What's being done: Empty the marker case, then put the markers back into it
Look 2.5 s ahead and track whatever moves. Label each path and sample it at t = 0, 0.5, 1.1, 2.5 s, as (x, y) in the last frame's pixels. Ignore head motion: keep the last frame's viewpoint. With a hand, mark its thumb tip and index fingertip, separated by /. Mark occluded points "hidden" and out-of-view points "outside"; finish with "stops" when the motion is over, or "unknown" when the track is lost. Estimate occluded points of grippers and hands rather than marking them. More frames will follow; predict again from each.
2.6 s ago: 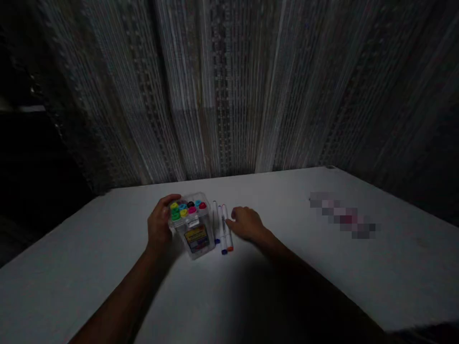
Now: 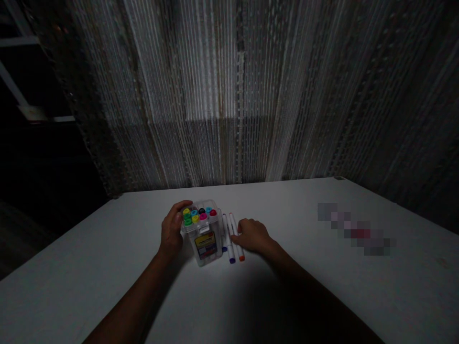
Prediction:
white marker with orange cap: (237, 237) (237, 227) (228, 183) hidden
right hand: (232, 235)/(238, 232) (239, 229)/(242, 229) (244, 187)/(240, 189) (186, 203)/(190, 202)

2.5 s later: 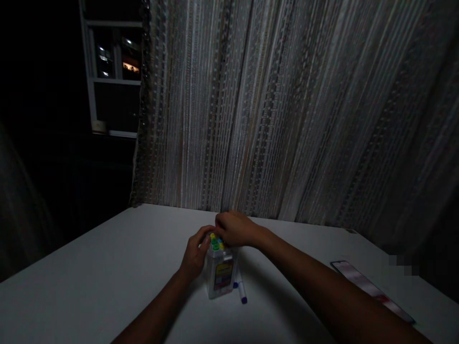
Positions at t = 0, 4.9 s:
right hand: (216, 230)/(217, 229) (240, 271)/(245, 269)

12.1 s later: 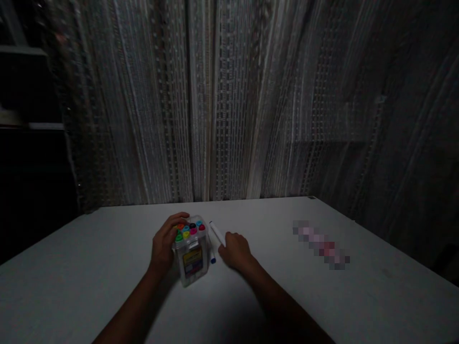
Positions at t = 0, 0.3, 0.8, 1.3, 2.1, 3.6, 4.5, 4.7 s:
clear plastic marker case: (191, 254) (189, 254) (187, 255) (184, 256) (183, 257) (184, 258) stops
white marker with purple cap: (222, 240) (225, 206) (206, 201) (189, 203) (189, 216) (189, 223) stops
bunch of colored markers: (191, 247) (189, 247) (187, 247) (185, 249) (182, 250) (185, 250) stops
left hand: (176, 226)/(185, 225) (174, 226)/(185, 226) (174, 224)/(176, 216) (174, 224)/(178, 217) (173, 225)/(184, 224) stops
right hand: (223, 245)/(224, 242) (224, 213)/(223, 221) (212, 198)/(215, 199) (191, 191)/(196, 193) (184, 220)/(183, 222) (187, 220)/(184, 221) (194, 217)/(191, 223) (195, 215)/(189, 219)

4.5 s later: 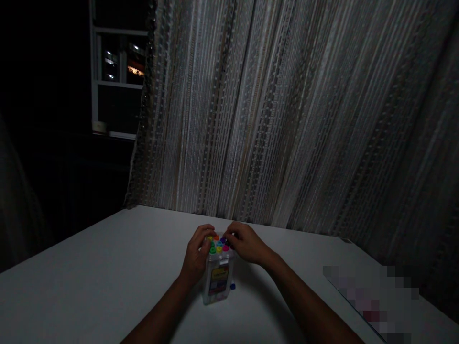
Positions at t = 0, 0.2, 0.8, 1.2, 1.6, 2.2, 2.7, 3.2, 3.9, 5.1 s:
white marker with blue cap: (233, 281) (233, 281) (233, 281) (237, 268) (239, 260) (249, 218) (223, 229) (223, 233) stops
left hand: (210, 238)/(217, 237) (210, 238)/(216, 237) (210, 238)/(215, 235) (210, 237)/(215, 235) (210, 238)/(215, 236) (210, 237)/(214, 232) (210, 237)/(214, 231) (210, 238)/(214, 231) (211, 237)/(215, 232) (212, 238)/(214, 225)
right hand: (227, 235)/(222, 240) (228, 234)/(221, 236) (237, 230)/(228, 228) unknown

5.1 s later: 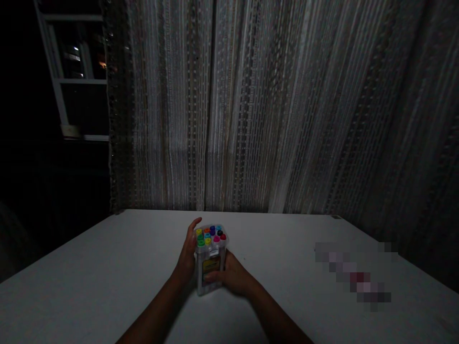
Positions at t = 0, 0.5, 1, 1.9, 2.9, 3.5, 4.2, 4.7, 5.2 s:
clear plastic marker case: (211, 263) (228, 238) (220, 239) (215, 243) (213, 243) (206, 240) (202, 237) (194, 239) (173, 241)
bunch of colored markers: (211, 256) (232, 234) (224, 238) (229, 246) (226, 246) (236, 246) (241, 245) (241, 248) (237, 254)
left hand: (196, 232)/(200, 218) (224, 252)/(220, 231) (207, 237)/(200, 223) (201, 231)/(193, 218) (197, 228)/(189, 218) (190, 226)/(183, 217) (185, 224)/(179, 216) (177, 223)/(173, 219) (157, 231)/(153, 232)
right hand: (205, 281)/(206, 251) (223, 243)/(221, 235) (259, 225)/(237, 225) (247, 233)/(241, 238) (237, 236)/(235, 240) (245, 233)/(244, 239) (251, 232)/(249, 236) (254, 235)/(256, 237) (253, 236)/(252, 239)

